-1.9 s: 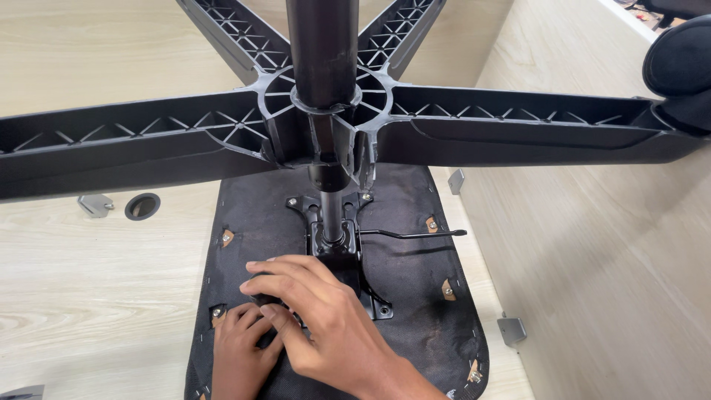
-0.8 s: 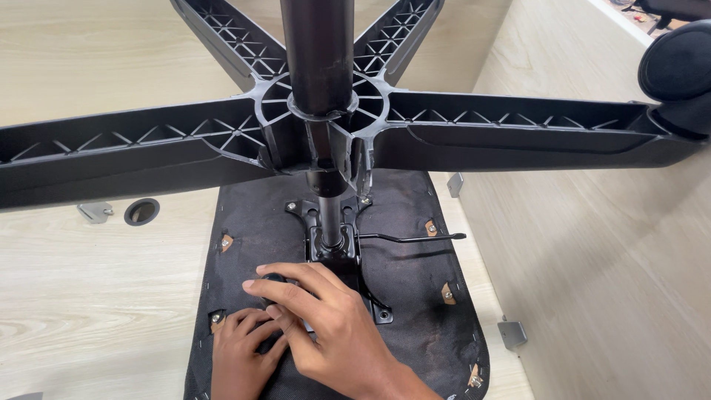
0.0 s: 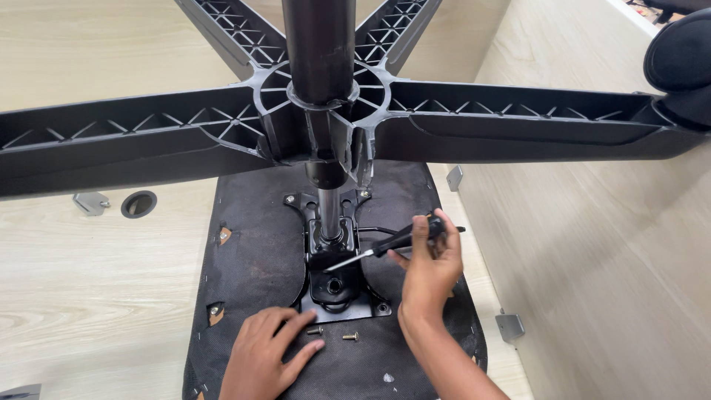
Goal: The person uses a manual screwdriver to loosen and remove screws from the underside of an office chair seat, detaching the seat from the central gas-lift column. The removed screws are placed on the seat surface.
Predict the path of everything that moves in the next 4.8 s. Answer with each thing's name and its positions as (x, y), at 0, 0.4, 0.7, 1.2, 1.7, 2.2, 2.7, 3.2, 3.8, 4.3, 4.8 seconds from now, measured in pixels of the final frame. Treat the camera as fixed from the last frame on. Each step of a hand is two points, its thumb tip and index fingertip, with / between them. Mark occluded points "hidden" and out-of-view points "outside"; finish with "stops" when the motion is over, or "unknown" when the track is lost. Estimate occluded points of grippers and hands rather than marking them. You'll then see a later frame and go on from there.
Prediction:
black-handled screwdriver: (398, 239) (437, 203) (419, 199) (420, 195) (413, 185) (395, 173) (384, 172) stops
left hand: (320, 343)/(309, 313) (325, 304)/(298, 260) (326, 304)/(297, 257) (323, 305)/(300, 264) stops
right hand: (419, 216)/(430, 206) (464, 189)/(480, 180) (410, 188)/(430, 177) (408, 190)/(425, 183) (406, 181)/(418, 174) (380, 165)/(393, 160) (388, 163)/(384, 156) (387, 155)/(382, 152) (389, 154)/(384, 150) (391, 151)/(389, 141) (388, 149)/(396, 145)

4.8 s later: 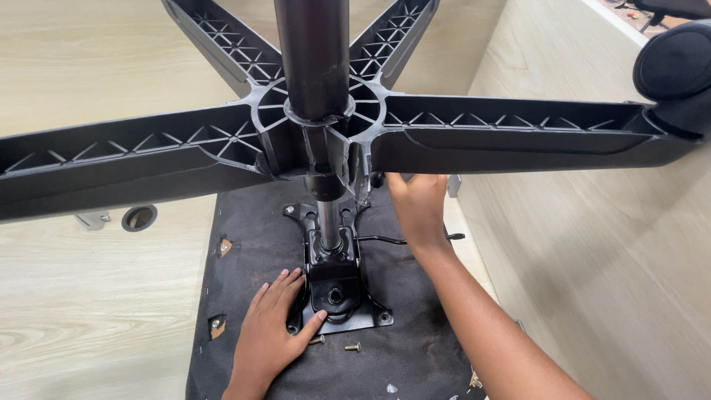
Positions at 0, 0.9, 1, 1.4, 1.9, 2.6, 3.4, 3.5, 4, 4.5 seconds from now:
left hand: (322, 312)/(300, 276) (323, 311)/(302, 275) (325, 315)/(302, 273) (340, 304)/(300, 283) (358, 274)/(302, 265) (366, 271)/(298, 237) (368, 277)/(309, 231) stops

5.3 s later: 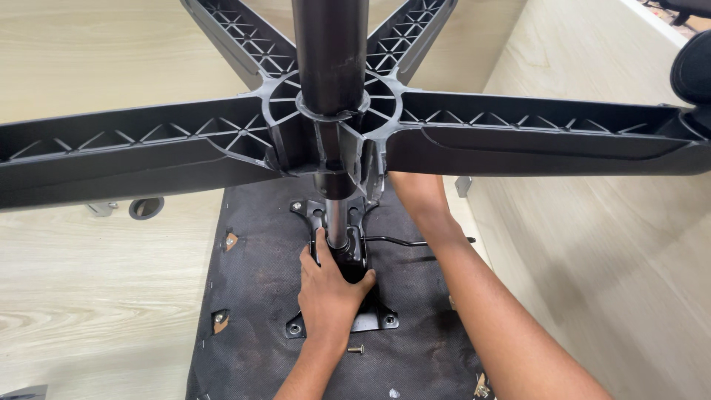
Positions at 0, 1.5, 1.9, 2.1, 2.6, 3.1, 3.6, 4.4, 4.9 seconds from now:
black-handled screwdriver: hidden (384, 178) (385, 177) (382, 176) (384, 175) (380, 177) (385, 178) (401, 184) (406, 187)
right hand: (392, 155)/(391, 154) (389, 157)/(391, 153) (406, 149)/(405, 145) (401, 151)/(401, 146) (401, 153)/(404, 145) (382, 157)/(383, 150) (409, 157)/(403, 152) (400, 176)/(409, 169) (403, 185)/(422, 172)

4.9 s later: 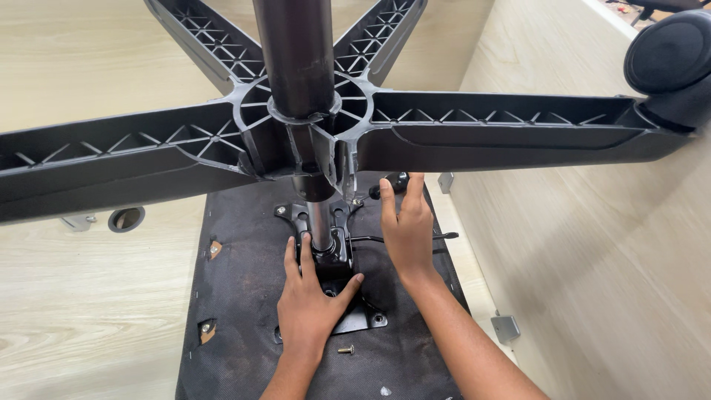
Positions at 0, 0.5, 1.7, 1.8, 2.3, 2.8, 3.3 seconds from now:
black-handled screwdriver: (389, 186) (389, 186) (373, 176) stops
left hand: (360, 277)/(300, 230) (354, 284)/(302, 235) (352, 284)/(302, 234) (353, 283)/(302, 233) (352, 283)/(302, 234) (344, 278)/(301, 235) (345, 274)/(301, 233)
right hand: (386, 183)/(404, 170) (383, 181)/(401, 170) (382, 157)/(378, 153) (376, 154)/(372, 155) (381, 154)/(379, 150) (390, 154)/(390, 148) (389, 153)/(389, 141)

